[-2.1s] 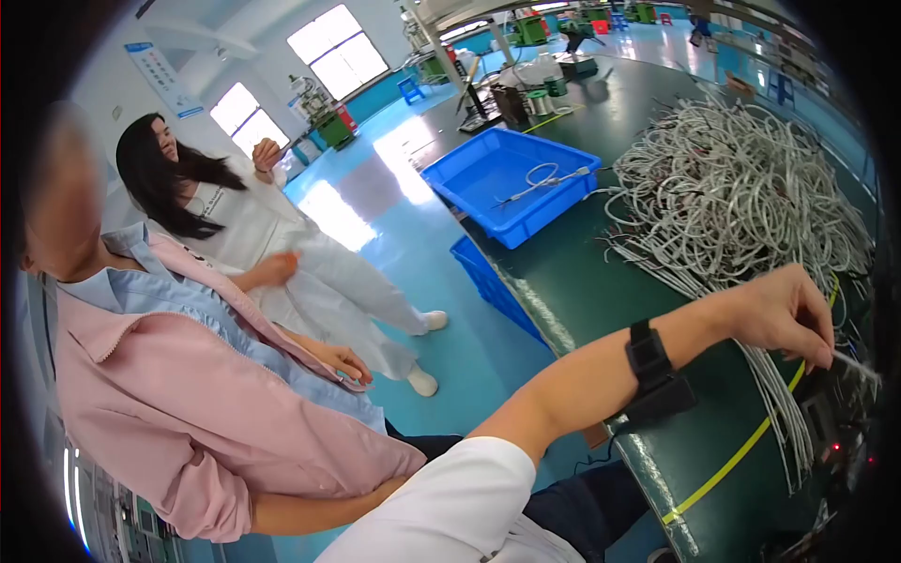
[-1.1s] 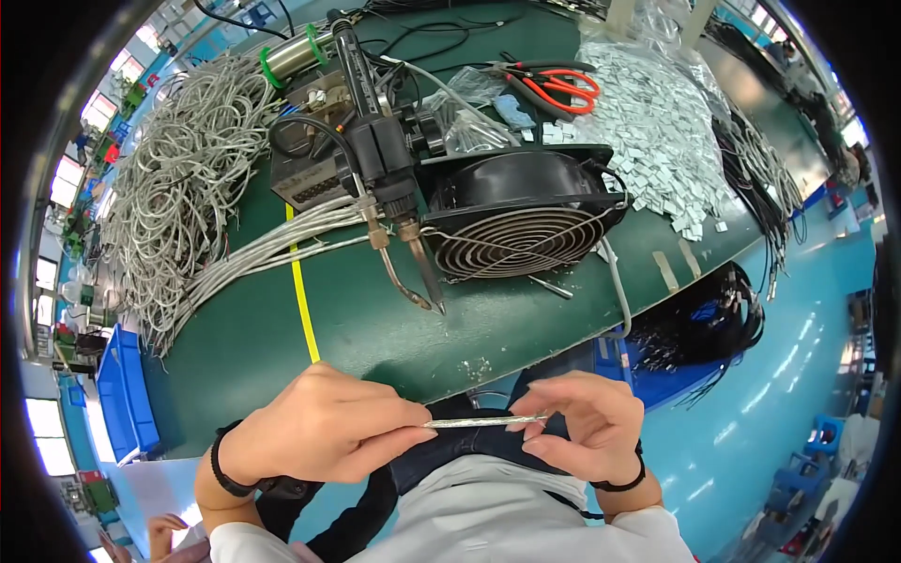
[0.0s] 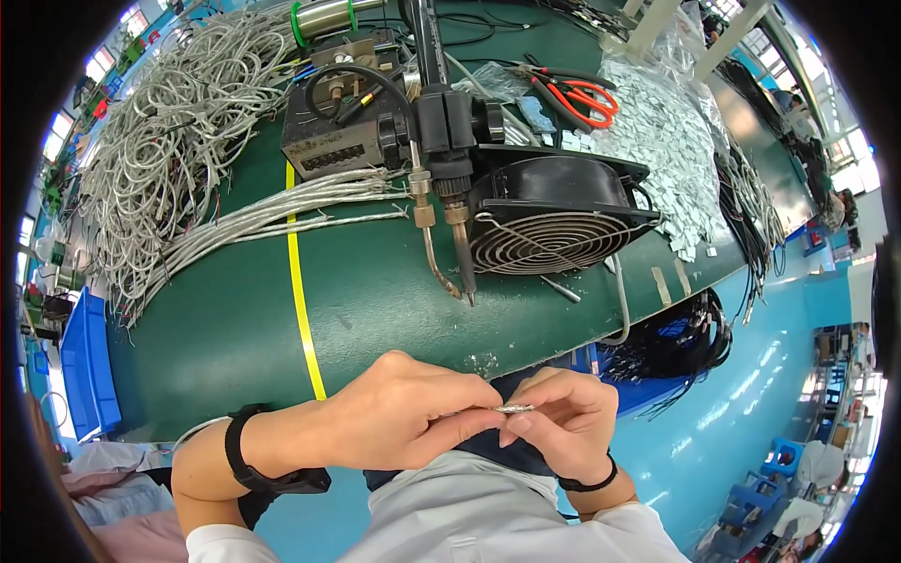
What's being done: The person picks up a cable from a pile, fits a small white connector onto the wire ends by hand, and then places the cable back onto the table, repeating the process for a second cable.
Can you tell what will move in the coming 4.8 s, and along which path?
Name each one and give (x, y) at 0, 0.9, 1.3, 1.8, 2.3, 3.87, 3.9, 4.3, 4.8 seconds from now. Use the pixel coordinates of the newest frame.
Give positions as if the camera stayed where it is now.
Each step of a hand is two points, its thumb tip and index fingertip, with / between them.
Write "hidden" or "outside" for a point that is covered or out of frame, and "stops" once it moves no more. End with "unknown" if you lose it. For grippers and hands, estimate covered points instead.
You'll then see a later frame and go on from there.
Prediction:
right hand: (515, 432)/(514, 400) (519, 430)/(529, 412) (514, 425)/(526, 413) (562, 382)/(563, 377) (519, 420)/(519, 410) (518, 434)/(527, 418) (517, 434)/(527, 417) (514, 427)/(528, 412) (514, 424)/(524, 417)

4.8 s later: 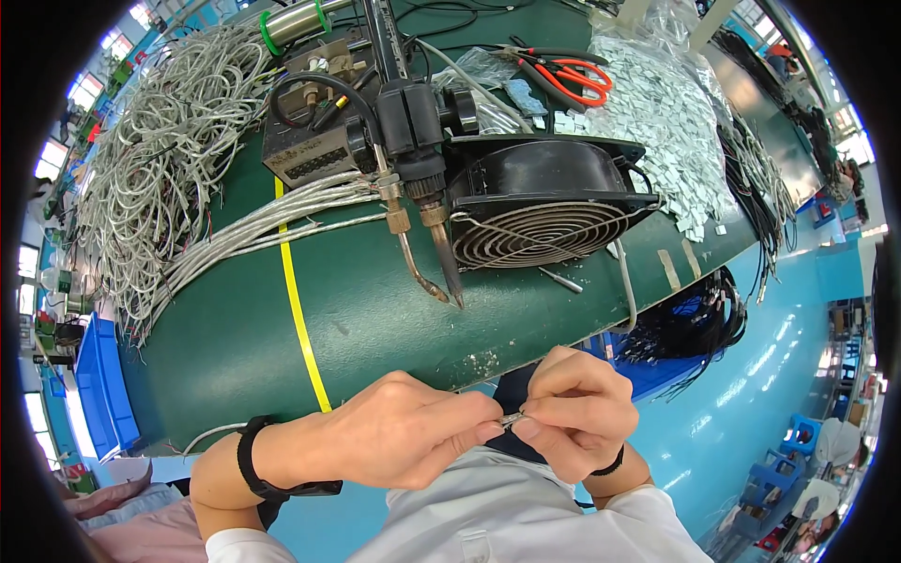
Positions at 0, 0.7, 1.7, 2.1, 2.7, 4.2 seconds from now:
silver braided cable: (507, 419) (505, 409) (504, 413) (498, 402) (500, 404) (492, 431)
left hand: (490, 436)/(494, 428) (483, 424)/(490, 417) (489, 425)/(486, 419) (483, 416)/(488, 402) (483, 418)/(489, 403) (475, 436)/(483, 425)
right hand: (517, 423)/(526, 416) (529, 417)/(549, 399) (519, 417)/(532, 404) (518, 417)/(530, 381) (507, 408)/(526, 395) (518, 436)/(520, 424)

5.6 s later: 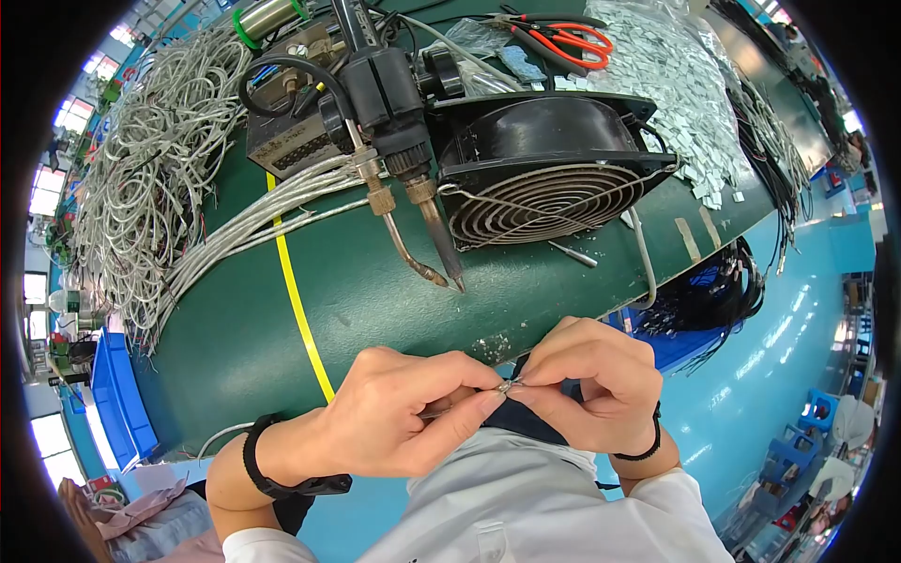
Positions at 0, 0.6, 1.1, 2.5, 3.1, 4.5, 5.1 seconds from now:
silver braided cable: (501, 388) (503, 393) (501, 399) (485, 368) (463, 327) hidden (465, 325)
small white connector: hidden hidden hidden (582, 345) (497, 304) (488, 286) (497, 301)
left hand: (487, 397)/(491, 390) (492, 403)/(495, 391) (487, 413)/(495, 404) (469, 378)/(473, 375) (446, 346)/(453, 336) unknown
right hand: (513, 387)/(529, 377) (516, 406)/(527, 375) (514, 411)/(517, 396) (593, 332)/(583, 324) (509, 322)/(498, 277) (502, 298)/(494, 260) (511, 316)/(503, 276)

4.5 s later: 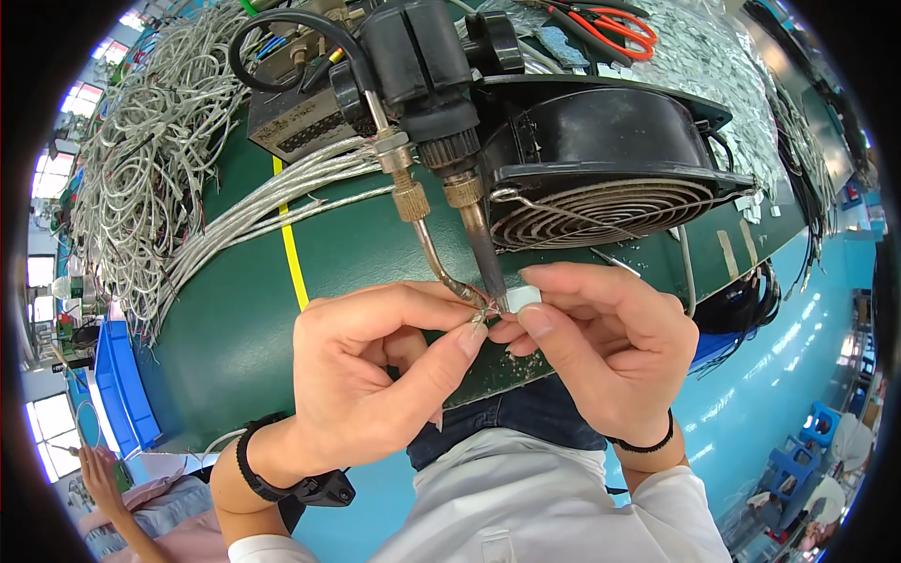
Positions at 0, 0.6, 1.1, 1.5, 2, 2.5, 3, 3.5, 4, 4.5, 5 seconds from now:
silver braided cable: hidden (493, 337) (498, 348) (498, 346) (486, 336) (472, 319) (473, 324) (473, 328) (468, 360) (522, 374) (490, 387)
small white connector: (522, 298) (531, 314) (536, 325) (535, 323) (528, 316) (523, 293) (524, 301) (522, 308) (538, 324) (554, 362) (554, 366)
right hand: (537, 311)/(531, 269) (544, 331)/(539, 287) (555, 332)/(543, 302) (554, 332)/(543, 301) (539, 331)/(539, 289) (530, 312)/(530, 267) (532, 319)/(531, 269) (541, 319)/(533, 278) (541, 335)/(550, 298) (555, 367)/(551, 348) (574, 371)/(572, 356)

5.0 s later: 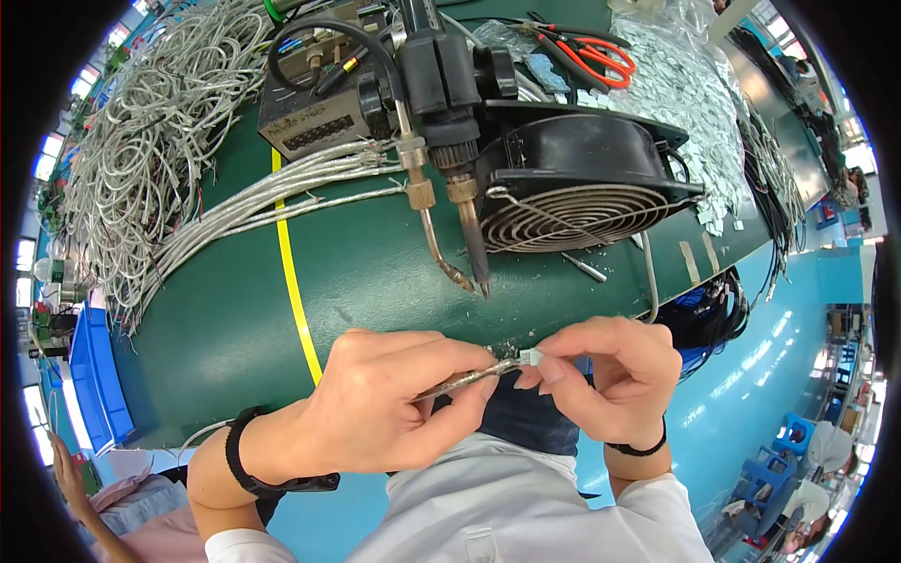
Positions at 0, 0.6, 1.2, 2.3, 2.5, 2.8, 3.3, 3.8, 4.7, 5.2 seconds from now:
silver braided cable: (472, 376) (504, 384) (493, 359) (429, 319) (430, 318) (429, 320) (438, 347) (480, 353) (490, 362) (430, 317)
small white connector: (531, 358) (526, 379) (530, 344) (506, 299) (507, 297) (504, 300) (515, 319) (520, 336) (524, 344) (508, 289)
left hand: (483, 385)/(490, 368) (476, 389)/(490, 379) (466, 367)/(482, 349) (450, 325)/(452, 310) (446, 328)/(444, 313) (442, 331)/(440, 316) (463, 347)/(461, 335) (468, 361)/(473, 349) (473, 379)/(479, 367) (445, 322)/(454, 305)
right hand: (549, 362)/(547, 347) (540, 369)/(535, 351) (535, 359)/(538, 328) (516, 309)/(511, 278) (516, 309)/(515, 274) (511, 314)/(511, 284) (533, 323)/(524, 301) (534, 338)/(533, 311) (542, 346)/(536, 324) (520, 300)/(515, 261)

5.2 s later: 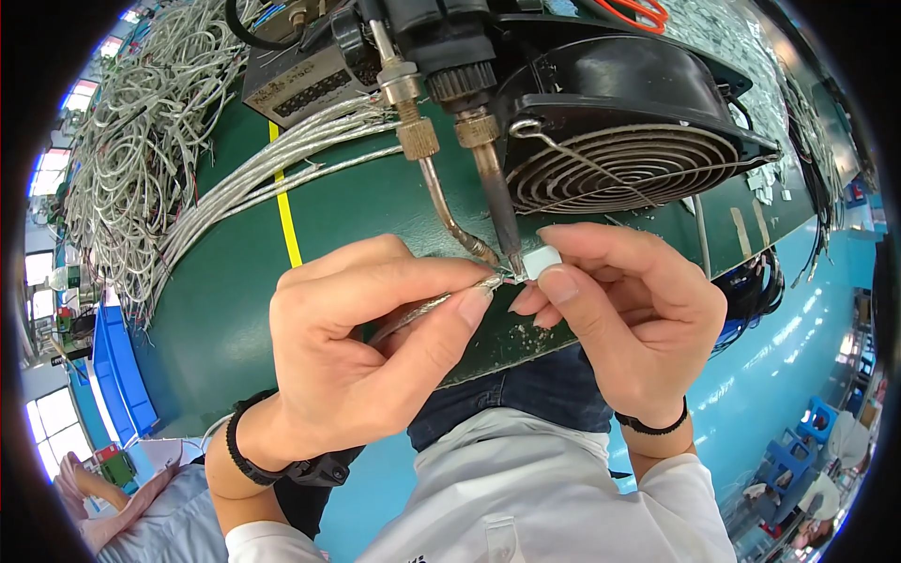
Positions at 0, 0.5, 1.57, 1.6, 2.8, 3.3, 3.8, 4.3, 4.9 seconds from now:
silver braided cable: (448, 296) (447, 294) (458, 330) (458, 330) (497, 415) (517, 427) (517, 426) (512, 418) (502, 462)
small white connector: (541, 260) hidden (555, 290) (555, 289) (507, 394) (537, 413) (540, 416) (528, 398) (683, 380)
left hand: (466, 302)/(476, 281) (468, 303)/(479, 277) (487, 327)/(500, 306) (489, 326)/(504, 308) (493, 423)/(485, 422) (517, 434)/(509, 425) (513, 430)/(508, 425) (507, 426)/(508, 421) (402, 485)/(399, 474)

